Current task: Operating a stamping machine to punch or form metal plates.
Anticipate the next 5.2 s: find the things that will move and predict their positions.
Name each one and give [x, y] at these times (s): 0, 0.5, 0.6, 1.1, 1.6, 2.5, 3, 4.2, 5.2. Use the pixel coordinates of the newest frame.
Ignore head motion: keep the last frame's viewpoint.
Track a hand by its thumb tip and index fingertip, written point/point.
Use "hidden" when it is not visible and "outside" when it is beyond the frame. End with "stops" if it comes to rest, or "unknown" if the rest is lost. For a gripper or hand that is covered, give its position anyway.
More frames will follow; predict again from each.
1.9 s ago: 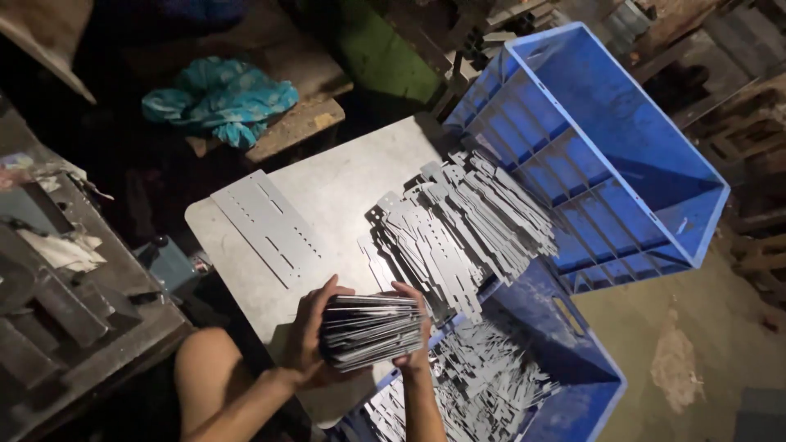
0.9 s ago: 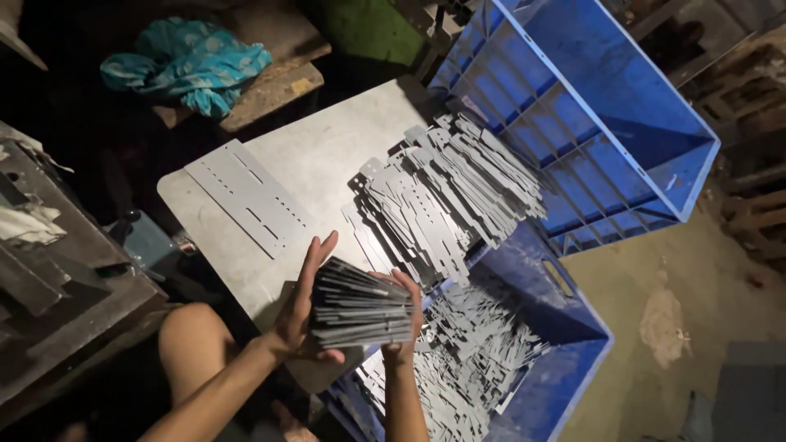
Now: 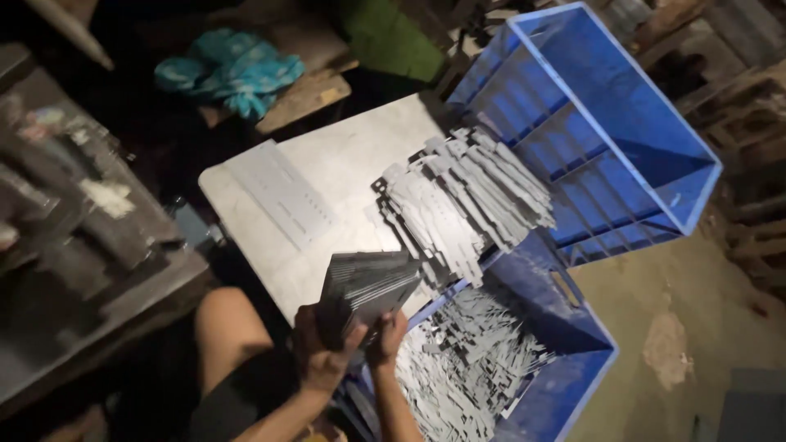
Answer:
thick stack of grey metal plates: [366, 295] [346, 307] [352, 308] [348, 295] [357, 296] [375, 315] [282, 357] outside outside
left hand: [364, 330]/[337, 305] [354, 333]/[333, 341] [355, 337]/[344, 331] [361, 325]/[355, 322] [353, 327]/[340, 329] [375, 330]/[371, 324] [275, 403]/[285, 391] outside outside
right hand: [390, 321]/[378, 308] [359, 306]/[389, 270] [357, 305]/[384, 268] [345, 324]/[372, 288] [354, 312]/[375, 285] [373, 306]/[385, 290] outside/[306, 311] outside outside

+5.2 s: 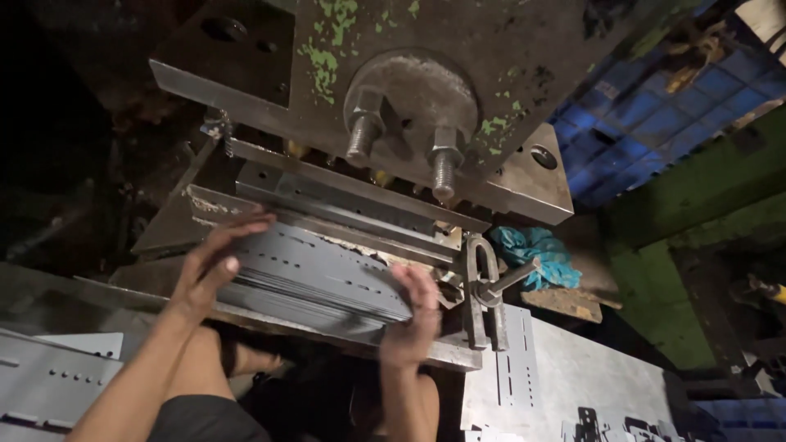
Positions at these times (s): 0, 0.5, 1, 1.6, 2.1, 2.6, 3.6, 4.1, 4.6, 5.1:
slotted grey metal plate: [516, 359] [516, 359] [516, 359] [516, 359] [516, 359] [538, 352] hidden hidden [397, 401] [345, 270]
left hand: [236, 257]/[258, 223] [236, 263]/[248, 246] [251, 273]/[257, 236] outside outside outside outside outside [326, 396]/[331, 377] [337, 290]/[337, 280]
right hand: [429, 311]/[410, 271] [374, 293]/[363, 285] [372, 303]/[389, 261] outside outside [527, 392]/[562, 385] [443, 351]/[423, 323] unknown

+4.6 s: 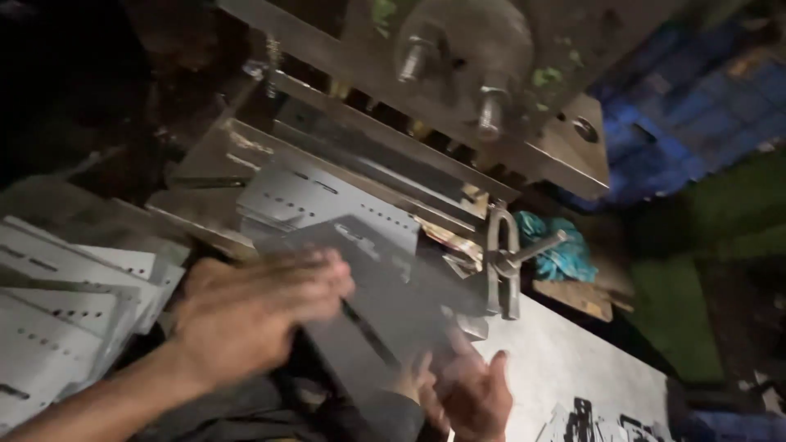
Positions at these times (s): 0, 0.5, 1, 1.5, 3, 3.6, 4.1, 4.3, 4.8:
slotted grey metal plate: [375, 313] [342, 215] [367, 187] [367, 187] [424, 376] [427, 395] [421, 405] [371, 370] [238, 316]
slotted grey metal plate: hidden hidden [314, 243] [313, 232] [378, 184] stops
left hand: [313, 306]/[318, 291] [333, 234]/[334, 225] [372, 210]/[369, 226] [320, 308]/[355, 246] [395, 254]/[408, 274] [410, 209]/[414, 219] [397, 341]/[415, 350] [328, 338]/[360, 335] [169, 307]/[206, 299]

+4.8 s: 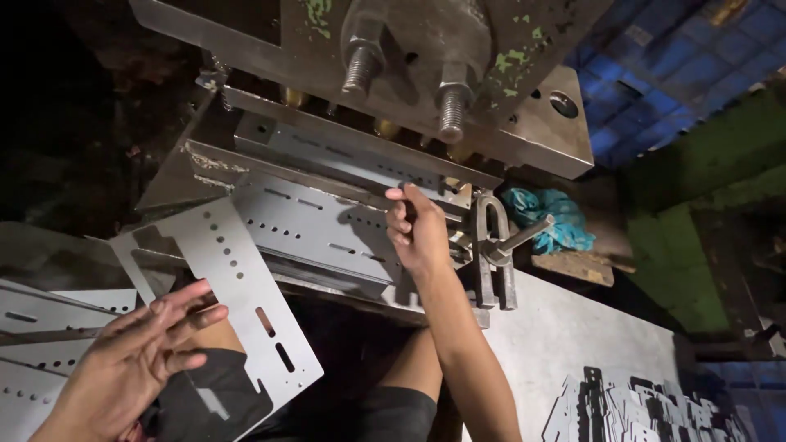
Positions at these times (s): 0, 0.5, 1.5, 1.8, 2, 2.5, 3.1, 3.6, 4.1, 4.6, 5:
slotted grey metal plate: [233, 307] [226, 186] [375, 165] stops
slotted grey metal plate: [356, 162] [391, 284] [422, 328] [422, 336] [425, 335] [422, 338] [432, 354] [440, 353] [422, 350] [398, 375] [423, 381]
left hand: [163, 304]/[202, 294] [203, 223]/[235, 209] [352, 154]/[365, 177] [336, 158]/[347, 182] [317, 153]/[330, 173] [364, 181]/[360, 201] [438, 215]/[433, 207] [444, 208]/[440, 207] [398, 221]/[393, 160] [401, 247]/[416, 206] [412, 367]/[423, 367]
right hand: [412, 186]/[394, 194] [465, 326]/[441, 354] [492, 381]/[462, 395] [490, 388]/[461, 402] [492, 388]/[463, 402] [490, 390]/[462, 407] [500, 405]/[472, 422] [505, 403]/[477, 419] [488, 396]/[463, 410] [488, 394]/[464, 398] [490, 357]/[463, 347]

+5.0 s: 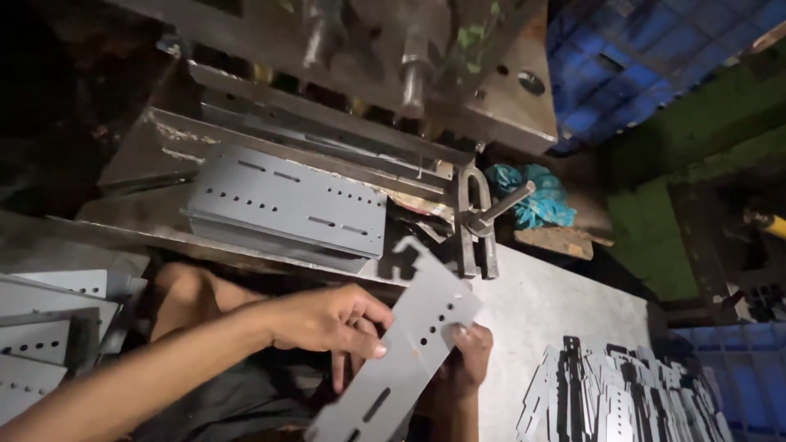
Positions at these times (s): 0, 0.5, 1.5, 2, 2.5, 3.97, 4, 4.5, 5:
slotted grey metal plate: [338, 145] [338, 145] [468, 272] [513, 313] [553, 350] [486, 355] stops
slotted grey metal plate: [395, 356] [219, 271] [295, 159] [313, 120] [319, 118] hidden hidden [497, 368] [497, 368]
left hand: [385, 344]/[396, 343] [191, 295]/[201, 290] [270, 165]/[273, 166] [348, 188]/[348, 154] [353, 194]/[346, 134] [322, 397]/[332, 375] [320, 393]/[329, 371] [209, 179]/[229, 161] [195, 126]/[219, 140]
right hand: [462, 330]/[437, 323] [416, 199]/[397, 197] [571, 388]/[543, 394] unknown

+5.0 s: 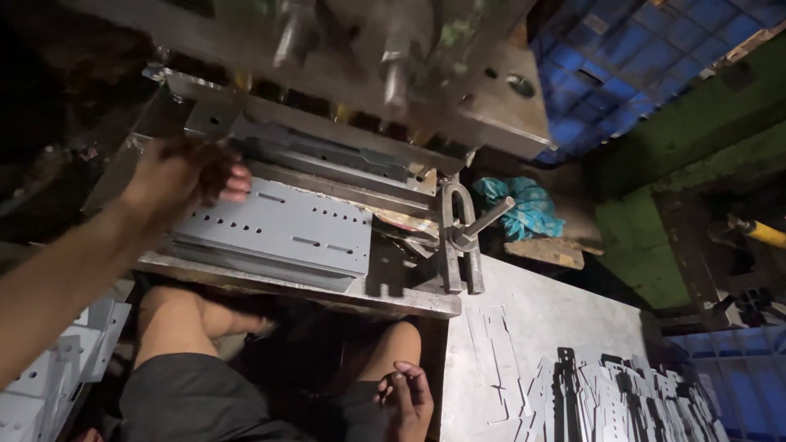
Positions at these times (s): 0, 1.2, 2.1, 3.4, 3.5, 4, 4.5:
slotted grey metal plate: [273, 221] [270, 229] [272, 205] [278, 163] [275, 165] [288, 167] [298, 148]
left hand: [215, 146]/[235, 159] [276, 324]/[298, 248] [287, 227]/[299, 214] [267, 201]/[275, 184] [276, 219]/[283, 167] [282, 210]/[287, 179] [289, 168]/[307, 150]
right hand: [398, 375]/[396, 366] outside/[522, 436] [384, 361]/[382, 347] [407, 380]/[400, 372] [404, 381]/[397, 373] [394, 380]/[387, 371] [400, 372]/[394, 364]

